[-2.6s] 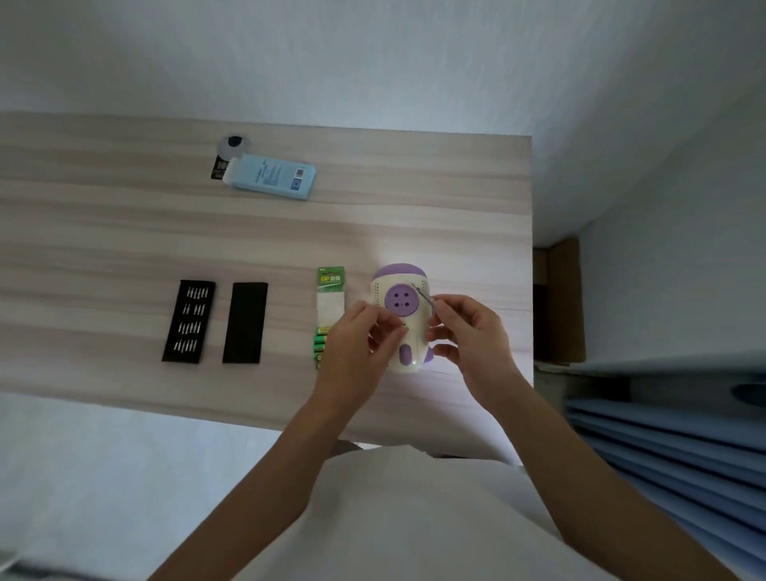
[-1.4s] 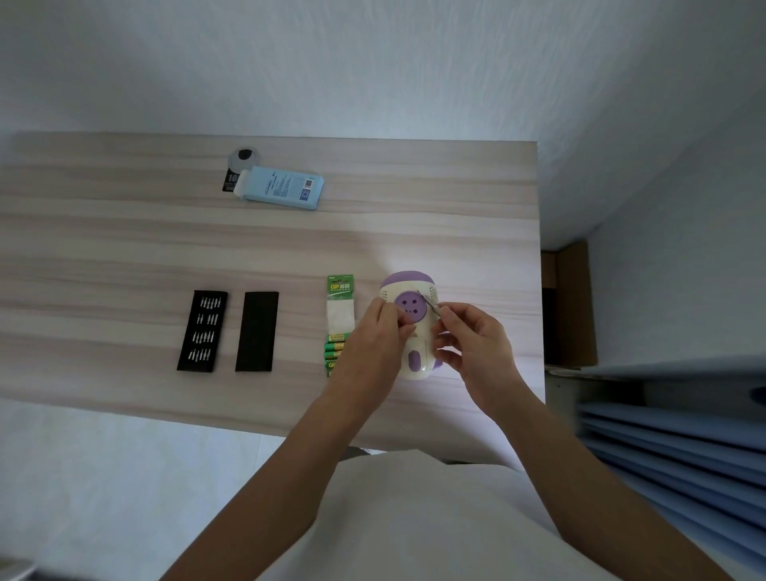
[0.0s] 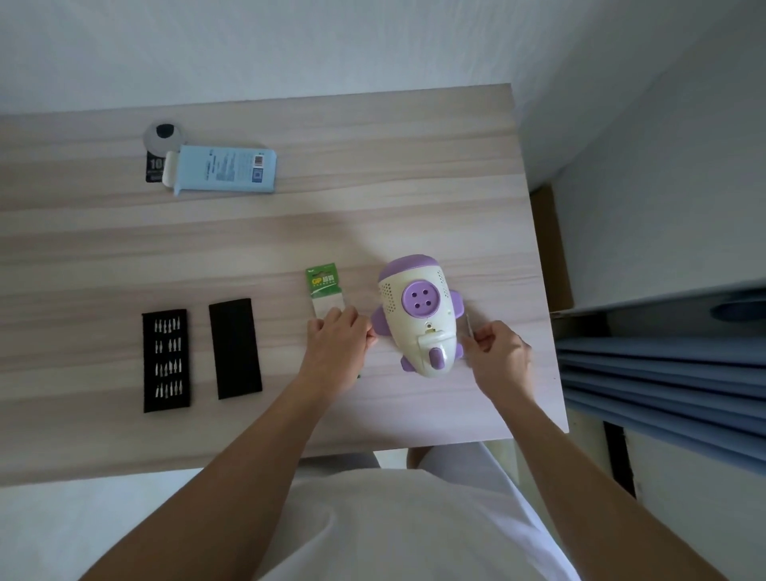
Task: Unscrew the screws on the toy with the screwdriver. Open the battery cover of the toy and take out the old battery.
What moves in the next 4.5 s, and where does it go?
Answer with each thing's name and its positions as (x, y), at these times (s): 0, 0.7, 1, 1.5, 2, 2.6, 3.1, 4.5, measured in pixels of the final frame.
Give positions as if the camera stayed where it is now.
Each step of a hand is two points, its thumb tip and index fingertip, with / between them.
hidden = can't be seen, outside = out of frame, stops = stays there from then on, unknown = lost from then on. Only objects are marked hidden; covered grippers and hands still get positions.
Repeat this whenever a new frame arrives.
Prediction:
white and purple bubble gun toy: (419, 315) (419, 315) (419, 315) (420, 314) (425, 295) stops
silver screwdriver: (469, 327) (470, 341) (471, 348) stops
white and purple battery cover: (436, 355) (436, 355) (436, 355) (434, 352) (437, 330) (436, 329) (437, 328) (516, 284)
left hand: (361, 353)/(355, 343) (354, 338)/(354, 335) (355, 330)/(353, 333) (436, 373)/(419, 291) (437, 355)/(430, 265) (440, 353)/(434, 262) (443, 349)/(440, 266) (443, 339)/(417, 251)
right hand: (467, 335)/(476, 344) (478, 335)/(483, 341) (484, 335)/(488, 335) (446, 339)/(435, 333) (447, 318)/(435, 314) (436, 307)/(429, 307) (434, 302)/(434, 307) (517, 281)/(513, 280)

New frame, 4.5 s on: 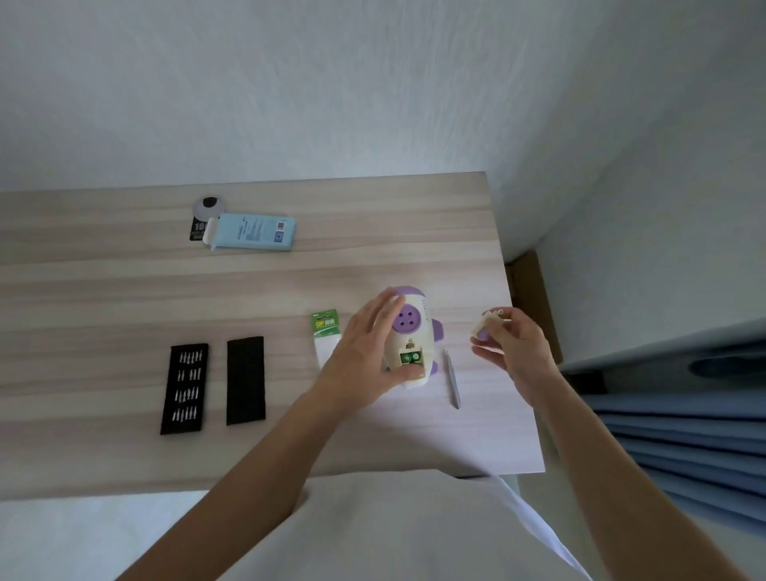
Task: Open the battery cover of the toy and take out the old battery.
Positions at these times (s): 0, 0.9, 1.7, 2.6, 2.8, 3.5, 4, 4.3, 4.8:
white and purple bubble gun toy: (409, 334) (408, 333) (395, 286) (361, 217) (351, 219) (352, 216) (367, 194) (369, 192) (359, 229)
white and purple battery cover: (486, 328) (468, 323) stops
bunch of green and gold batteries: (410, 357) (410, 357) (401, 315) (345, 273) (337, 279) (330, 289) (328, 293) (328, 298) (311, 313)
left hand: (419, 370)/(400, 297) (426, 332)/(402, 316) (407, 284)/(395, 276) (299, 238)/(354, 225) (296, 219)/(355, 207) (301, 246)/(353, 232) (310, 256)/(350, 240) (312, 267)/(344, 252) (296, 286)/(323, 277)
right hand: (485, 325)/(482, 324) (478, 318)/(480, 322) (434, 309)/(413, 313) (435, 219)/(432, 208) (429, 215)/(429, 202) (432, 212)/(436, 198) (454, 195)/(457, 182) (450, 202)/(450, 191) (435, 234)/(434, 226)

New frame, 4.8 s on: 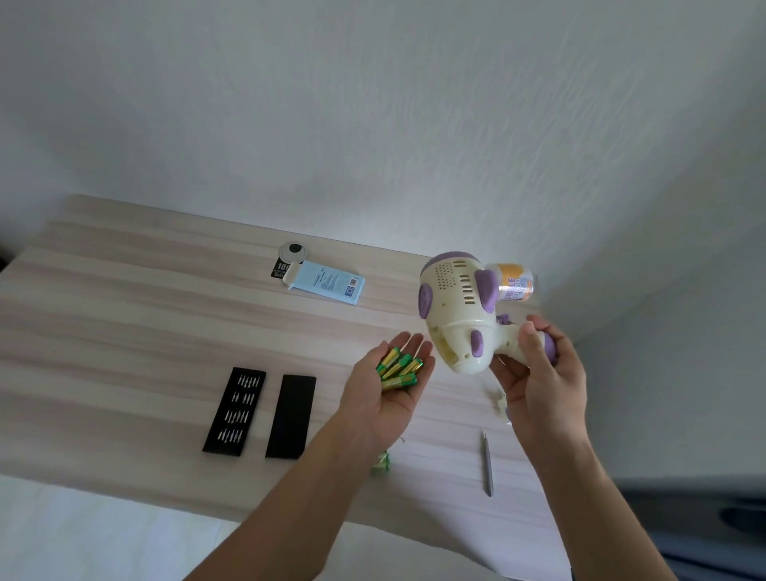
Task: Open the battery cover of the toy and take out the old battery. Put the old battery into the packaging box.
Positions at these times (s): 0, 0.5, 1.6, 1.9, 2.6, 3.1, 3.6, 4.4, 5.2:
white and purple bubble gun toy: (462, 309) (443, 329) stops
bunch of green and gold batteries: (400, 369) (359, 379) (361, 394) (366, 395) (415, 389) (409, 400) (353, 413) (244, 354) (230, 324)
pair of green and gold batteries: hidden hidden hidden hidden hidden hidden (378, 420) (306, 349) (327, 323)
left hand: (392, 343)/(416, 341) (356, 355)/(375, 355) (362, 373)/(379, 374) (366, 374)/(385, 374) (404, 366)/(427, 362) (394, 380)/(412, 366) (351, 397)/(367, 381) (248, 338)/(254, 343) (225, 311)/(231, 314)
right hand: (528, 328)/(525, 321) (479, 339)/(481, 337) (483, 353)/(481, 356) (489, 359)/(488, 366) (411, 401)/(427, 412) (408, 400)/(410, 397) (380, 403)/(366, 413) (301, 332)/(296, 330) (323, 304)/(343, 280)

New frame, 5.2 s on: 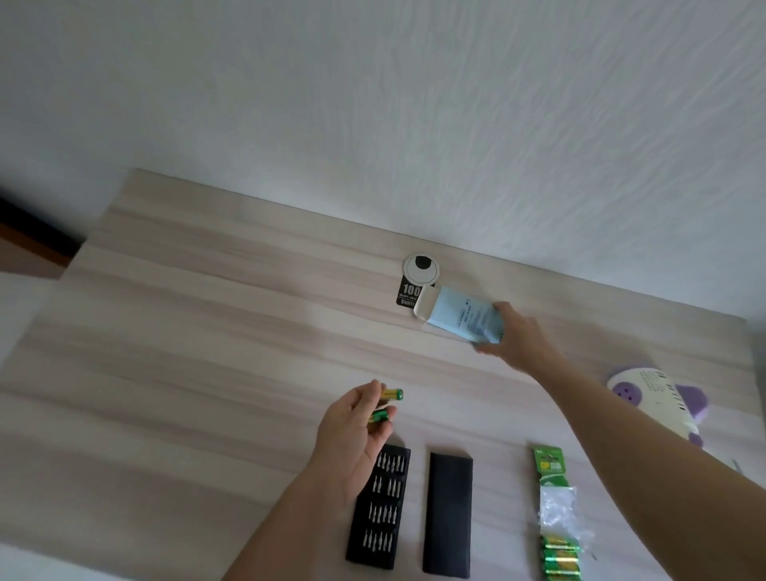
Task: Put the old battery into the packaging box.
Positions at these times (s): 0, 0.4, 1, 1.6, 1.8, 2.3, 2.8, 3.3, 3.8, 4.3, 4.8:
light blue packaging box: (462, 315) (491, 364) (634, 491) (686, 527) (688, 535) (699, 534) (712, 543) (749, 551) outside (640, 531) (636, 540)
bunch of green and gold batteries: (385, 405) (416, 374) (625, 495) (664, 528) (679, 541) (721, 576) (719, 497) hidden hidden hidden hidden
pair of green and gold batteries: (531, 421) (537, 399) (707, 553) outside outside outside outside outside outside outside outside
left hand: (378, 387)/(387, 392) (411, 367)/(407, 363) (643, 484)/(634, 468) (674, 530)/(740, 549) (656, 520)/(736, 552) (656, 527)/outside (758, 533)/(708, 485) outside outside (647, 565)/(639, 528) (628, 566)/(628, 534)
right hand: (472, 350)/(493, 312) (501, 411)/(523, 356) (635, 561)/(677, 479) outside/(718, 522) outside/(718, 528) outside/(725, 525) outside/(744, 539) outside outside outside/(724, 568) outside

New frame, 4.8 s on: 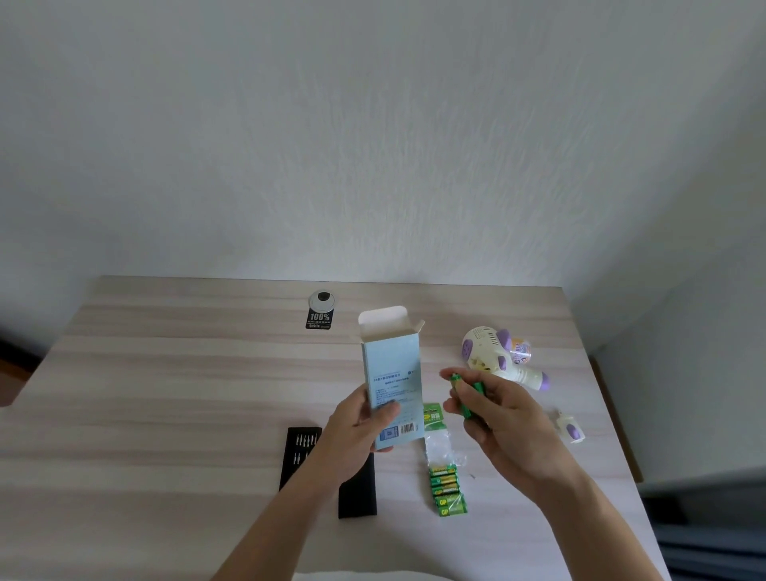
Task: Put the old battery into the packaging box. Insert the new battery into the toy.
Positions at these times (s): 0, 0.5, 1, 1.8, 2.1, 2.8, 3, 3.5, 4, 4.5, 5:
light blue packaging box: (394, 387) (417, 390) (418, 387) (422, 396) (418, 398) (386, 386) (371, 366) (353, 345) (354, 338) (351, 337) (342, 338)
pair of green and gold batteries: (467, 394) (442, 320) (455, 322) (467, 317) (424, 336) hidden hidden hidden hidden hidden hidden
left hand: (396, 405)/(398, 390) (411, 404)/(417, 387) (411, 402)/(417, 385) (417, 413)/(423, 395) (413, 414)/(419, 397) (384, 398)/(382, 380) (387, 403)/(357, 352) (337, 374)/(329, 340) (332, 351)/(332, 324) (339, 363)/(332, 325) (440, 400)/(435, 374)
right hand: (458, 388)/(440, 381) (426, 322)/(419, 314) (425, 311)/(411, 307) (458, 325)/(452, 317) (420, 340)/(420, 336) (400, 358)/(412, 320) (383, 355)/(401, 319) (385, 351)/(395, 332) (385, 384)/(393, 354) (403, 392)/(406, 365) (518, 362)/(521, 357)

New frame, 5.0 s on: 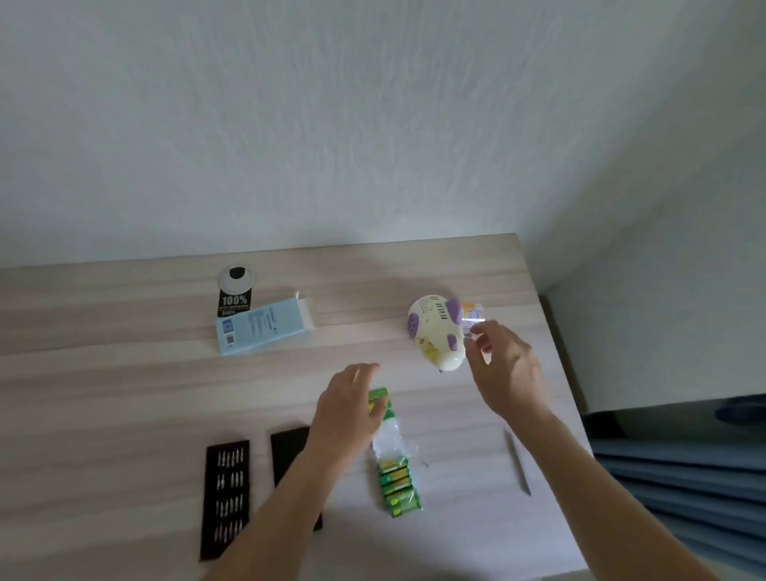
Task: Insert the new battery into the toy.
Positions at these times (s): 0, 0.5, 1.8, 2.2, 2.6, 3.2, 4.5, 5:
white and purple bubble gun toy: (439, 332) (437, 333) (480, 418) stops
green AA battery: hidden hidden hidden hidden (401, 472) (398, 470) (375, 493) (433, 503)
green AA battery: hidden hidden hidden hidden (399, 481) (399, 481) (398, 501) (483, 509)
left hand: (383, 396)/(376, 364) (424, 367)/(413, 330) (451, 414)/(456, 412) (438, 417)/(437, 411) (368, 466)/(372, 465) (394, 468)/(392, 464) (370, 496)/(387, 479) (430, 519)/(446, 499)
right hand: (471, 344)/(474, 337) (453, 302)/(459, 319) (512, 409)/(497, 422) (521, 407)/(511, 423) (550, 485)/(552, 497) (426, 505)/(413, 490) (421, 514)/(391, 470) (509, 524)/(481, 494)

